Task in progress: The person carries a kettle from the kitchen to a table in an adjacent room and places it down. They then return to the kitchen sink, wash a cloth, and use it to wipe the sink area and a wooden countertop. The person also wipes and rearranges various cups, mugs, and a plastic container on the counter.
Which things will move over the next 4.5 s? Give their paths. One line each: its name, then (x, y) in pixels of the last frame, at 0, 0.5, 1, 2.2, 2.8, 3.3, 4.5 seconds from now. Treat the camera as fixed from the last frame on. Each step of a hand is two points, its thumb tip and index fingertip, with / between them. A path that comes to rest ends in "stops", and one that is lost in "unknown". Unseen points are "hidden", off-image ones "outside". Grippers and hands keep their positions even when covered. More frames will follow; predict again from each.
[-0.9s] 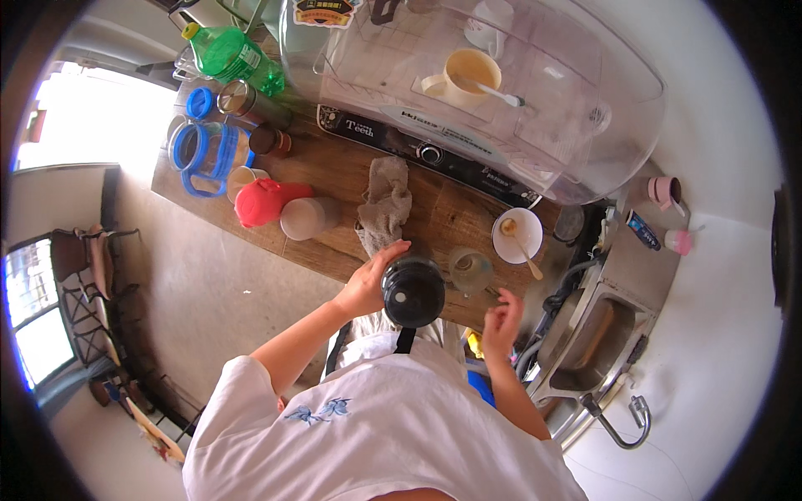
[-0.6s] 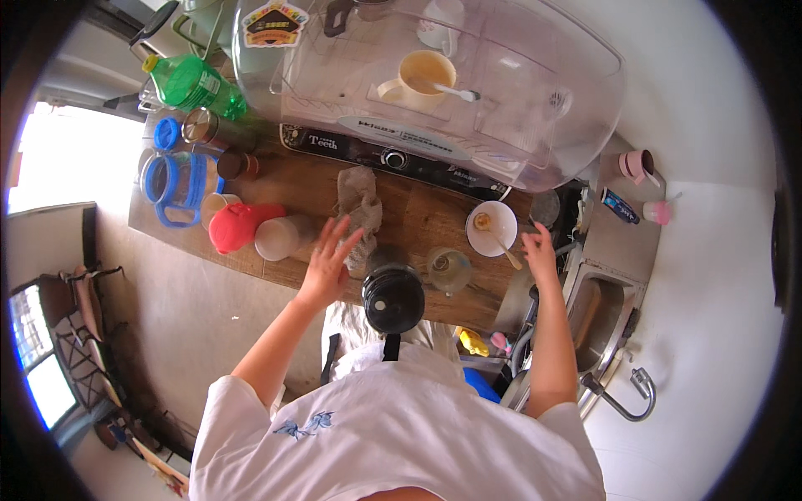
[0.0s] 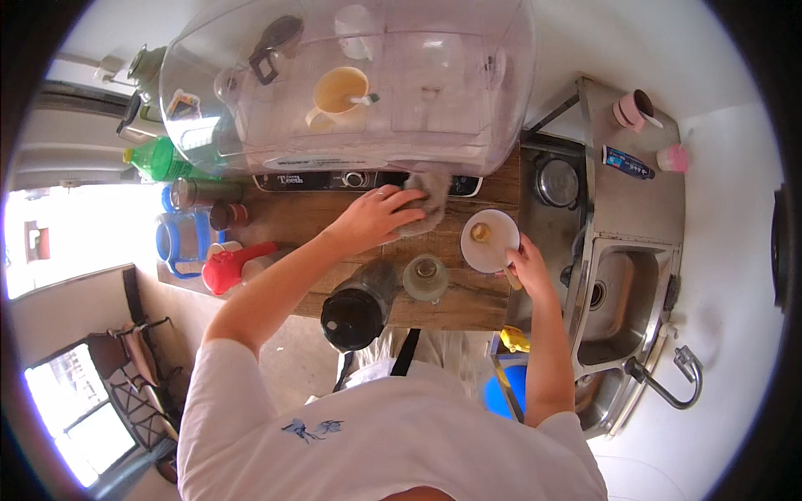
grey-brown cloth: (426, 200) (441, 192) (346, 202) (325, 239) (325, 239) (342, 246) (283, 284)
white bowl with spoon: (490, 240) (497, 256) (480, 230) (471, 234) stops
dark bottle with black lid: (357, 311) (357, 311) (357, 311) (357, 250) (348, 221) stops
small clear glass cup: (426, 278) (426, 278) (426, 278) (421, 255) (413, 244) (413, 244) hidden
red bottle: (231, 268) (231, 268) (231, 268) (231, 268) (231, 268) (234, 269) (259, 227)
frosted plastic tumbler: (258, 269) (258, 269) (258, 269) (258, 269) (258, 269) (258, 269) (315, 218)
left hand: (397, 232)/(420, 212) (411, 211)/(435, 196) (353, 235)/(353, 213) (390, 266)/(352, 224) (368, 295)/(328, 258) (300, 288)/(244, 269) (305, 242)/(283, 207)
right hand: (508, 250)/(505, 239) (514, 267)/(513, 257) (498, 238)/(497, 229) (424, 264)/(415, 219) (400, 290)/(406, 252) (351, 280)/(347, 249) (319, 230)/(330, 190)

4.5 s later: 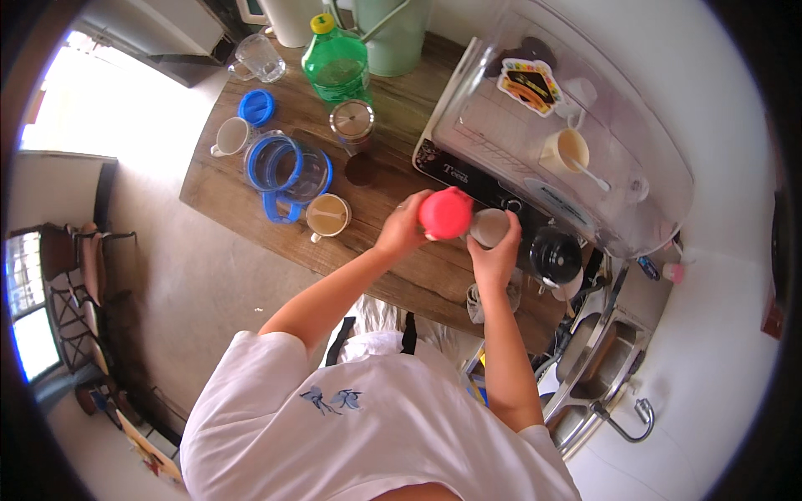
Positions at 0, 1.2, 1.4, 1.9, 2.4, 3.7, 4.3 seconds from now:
small dark-lidded jar: (362, 170) (375, 169) (380, 176) (373, 216) (377, 213) (393, 187) (416, 120)
steel-lidded tumbler: (352, 125) (352, 125) (352, 125) (352, 125) (361, 135) (425, 188) (425, 188)
cream mug with spoon: (328, 215) (328, 215) (333, 217) (324, 225) (326, 227) (345, 209) (385, 167)
left hand: (436, 235)/(430, 193) (342, 251)/(313, 222) (341, 249)/(324, 226) (324, 250)/(323, 246) (326, 250)/(324, 246) (344, 232)/(342, 235) (386, 188)/(381, 192)
right hand: (472, 235)/(510, 211) (358, 190)/(392, 152) (363, 189)/(388, 159) (354, 225)/(383, 179) (363, 144)/(379, 110) (379, 207)/(373, 190) (401, 126)/(402, 114)

